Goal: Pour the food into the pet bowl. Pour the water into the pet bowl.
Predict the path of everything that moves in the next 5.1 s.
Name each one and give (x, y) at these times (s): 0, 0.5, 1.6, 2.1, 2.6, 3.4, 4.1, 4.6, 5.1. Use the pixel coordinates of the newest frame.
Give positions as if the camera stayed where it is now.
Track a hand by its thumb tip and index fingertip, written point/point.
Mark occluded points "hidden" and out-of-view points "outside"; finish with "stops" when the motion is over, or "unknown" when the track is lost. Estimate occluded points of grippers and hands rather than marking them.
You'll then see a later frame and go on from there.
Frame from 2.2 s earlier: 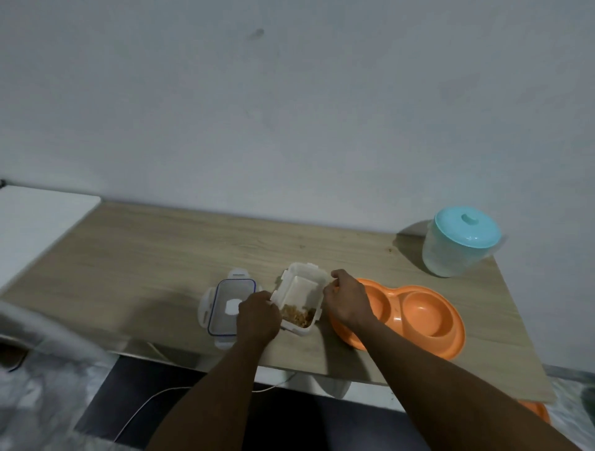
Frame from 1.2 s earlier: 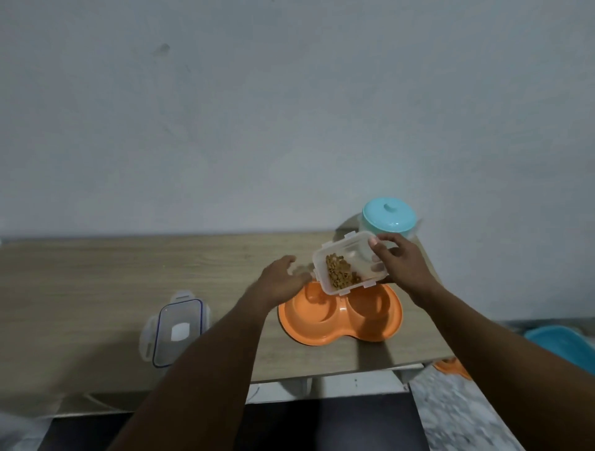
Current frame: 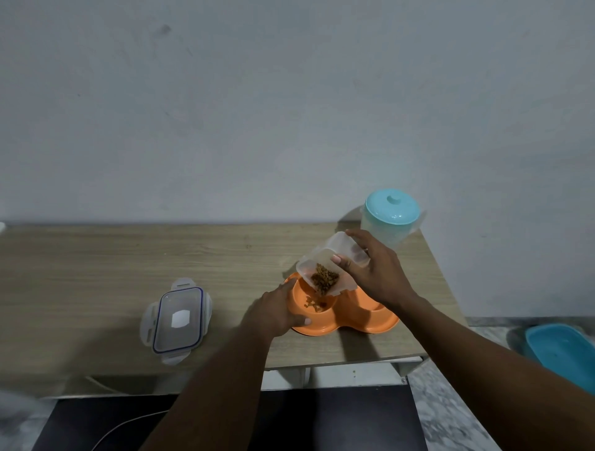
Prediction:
clear plastic food box: (332, 264) (335, 260) (314, 268) (242, 290) (241, 296) stops
plastic kettle with turquoise lid: (390, 217) (390, 217) (390, 217) (390, 217) (390, 217) (390, 217) (390, 217) (401, 226) (403, 250)
left hand: (315, 324)/(300, 277) (314, 324)/(300, 279) (276, 250)/(276, 260) (218, 295)/(216, 301) (212, 300)/(211, 319) (360, 325)/(351, 269) (358, 320)/(350, 268) stops
right hand: (335, 255)/(348, 230) (338, 251)/(351, 226) (339, 234)/(331, 250) (263, 279)/(262, 280) (256, 290)/(255, 280) (437, 215)/(429, 226) (406, 193)/(395, 205) (412, 204)/(411, 206) (407, 229)/(410, 227)

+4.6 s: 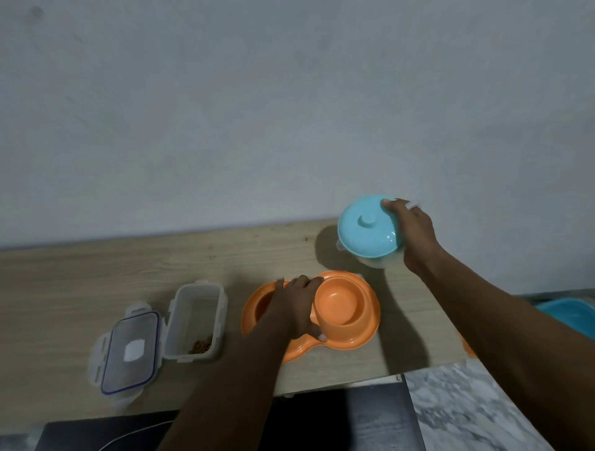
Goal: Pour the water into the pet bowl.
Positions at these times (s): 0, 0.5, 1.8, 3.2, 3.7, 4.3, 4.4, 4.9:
orange double pet bowl: (312, 314) (312, 314) (312, 314) (312, 314) (311, 315) (359, 324) (384, 330) outside
plastic kettle with turquoise lid: (371, 230) (371, 260) (387, 251) (376, 233) stops
left hand: (330, 338)/(323, 276) (327, 338)/(323, 274) (327, 338)/(323, 276) (329, 319)/(291, 266) (293, 322)/(244, 298) (301, 316)/(293, 308) (324, 317)/(315, 307) (575, 408)/(529, 374)
right hand: (384, 202)/(384, 203) (374, 236)/(381, 229) (393, 225)/(398, 219) (372, 280)/(378, 286) (360, 290)/(373, 292) (423, 306)/(434, 306) (455, 316)/(463, 317) outside

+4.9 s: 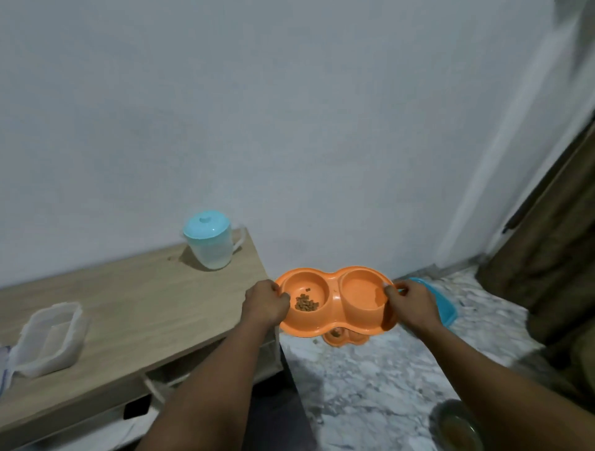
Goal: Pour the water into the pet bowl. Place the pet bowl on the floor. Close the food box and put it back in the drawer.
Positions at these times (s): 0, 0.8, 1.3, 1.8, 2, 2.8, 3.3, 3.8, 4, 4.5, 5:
clear blue-rimmed box lid: (4, 369) (4, 369) (4, 369) (4, 369) (4, 369) (4, 369) (4, 369) (4, 369) (4, 369) (4, 369) outside
orange double pet bowl: (337, 301) (387, 305) (366, 354) (355, 366) stops
left hand: (289, 291)/(279, 286) (354, 303)/(348, 301) (346, 353)/(339, 350) (337, 366)/(332, 362) (338, 365)/(332, 359) (356, 296)/(342, 287) (240, 293)/(227, 281) outside outside outside outside
right hand: (385, 282)/(389, 292) (421, 301)/(425, 305) (388, 351)/(392, 352) (375, 362)/(379, 363) (374, 361)/(379, 362) (368, 294)/(364, 287) (270, 272)/(264, 268) (97, 365)/(90, 348) (64, 359)/(57, 342) (6, 379)/outside outside/(1, 362)

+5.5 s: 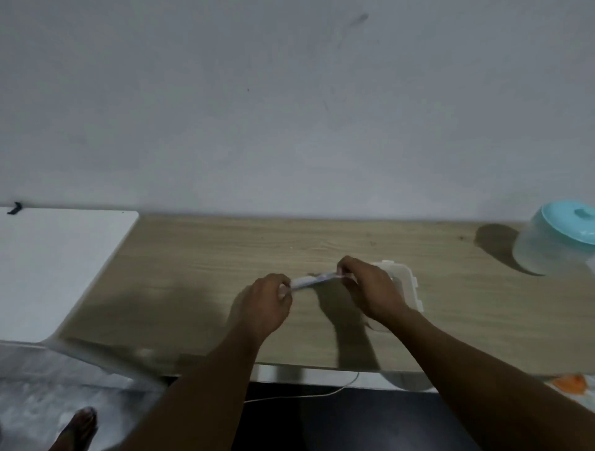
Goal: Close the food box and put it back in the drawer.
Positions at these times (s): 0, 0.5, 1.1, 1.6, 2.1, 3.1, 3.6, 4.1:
clear plastic food box: (397, 288) (397, 288) (397, 288) (394, 307) (395, 307) (379, 296) stops
clear blue-rimmed box lid: (315, 280) (393, 287) (391, 291) (394, 299) (395, 299) (379, 289) stops
left hand: (291, 292)/(290, 283) (373, 272)/(361, 272) (373, 283)/(365, 270) (377, 291)/(367, 272) (380, 293)/(370, 297) (390, 304)/(357, 282) (375, 297)/(347, 299) (346, 295)/(345, 299)
right hand: (341, 278)/(340, 276) (422, 265)/(422, 272) (420, 278)/(419, 277) (425, 289)/(425, 278) (422, 293)/(421, 299) (401, 294)/(417, 293) (401, 292)/(411, 285) (407, 293)/(408, 301)

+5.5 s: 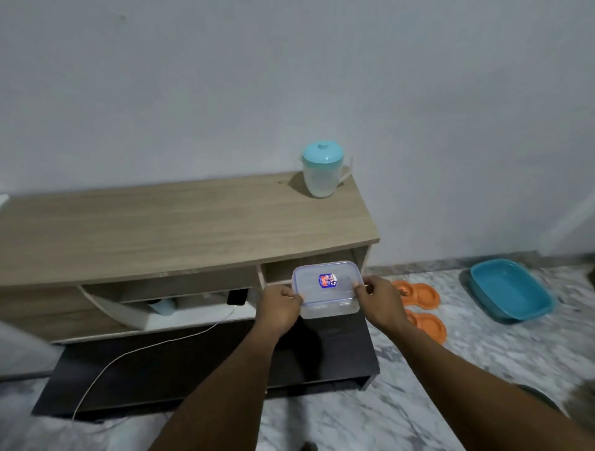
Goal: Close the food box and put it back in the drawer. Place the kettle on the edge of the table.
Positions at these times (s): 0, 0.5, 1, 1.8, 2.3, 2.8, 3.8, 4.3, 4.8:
clear plastic food box: (327, 290) (315, 282) (308, 271) (312, 264) (312, 264) (312, 264) (312, 264) (312, 264) hidden
clear blue-rimmed box lid: (327, 282) (315, 277) (308, 266) (307, 259) (307, 259) hidden hidden hidden hidden
left hand: (301, 296)/(299, 303) (297, 285)/(296, 295) (292, 275)/(289, 285) (301, 303)/(298, 275) (302, 309)/(303, 275) (335, 270)/(325, 241) (412, 173)/(407, 153) (379, 169)/(370, 151) (341, 167)/(324, 140)
right hand: (355, 283)/(355, 294) (334, 278)/(333, 277) (327, 265)/(328, 271) (316, 296)/(317, 272) (323, 295)/(321, 273) (358, 253)/(353, 237) (445, 166)/(443, 159) (417, 163)/(412, 157) (376, 154)/(372, 148)

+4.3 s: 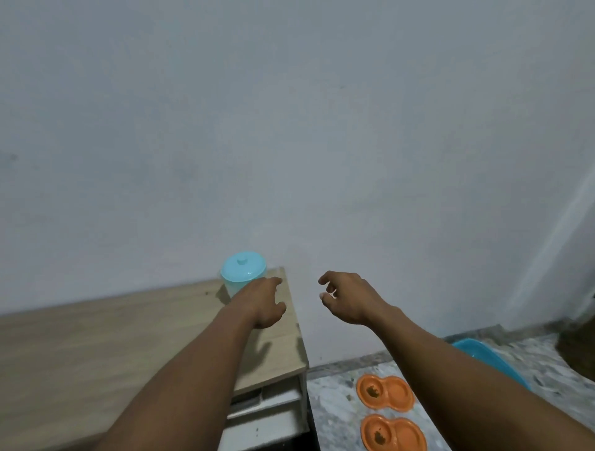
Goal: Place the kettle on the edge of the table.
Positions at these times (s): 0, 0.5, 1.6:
left hand: (284, 301)/(279, 276) (250, 294)/(235, 261) (245, 278)/(233, 247)
right hand: (323, 293)/(321, 282) (287, 276)/(287, 266) (251, 270)/(260, 253)

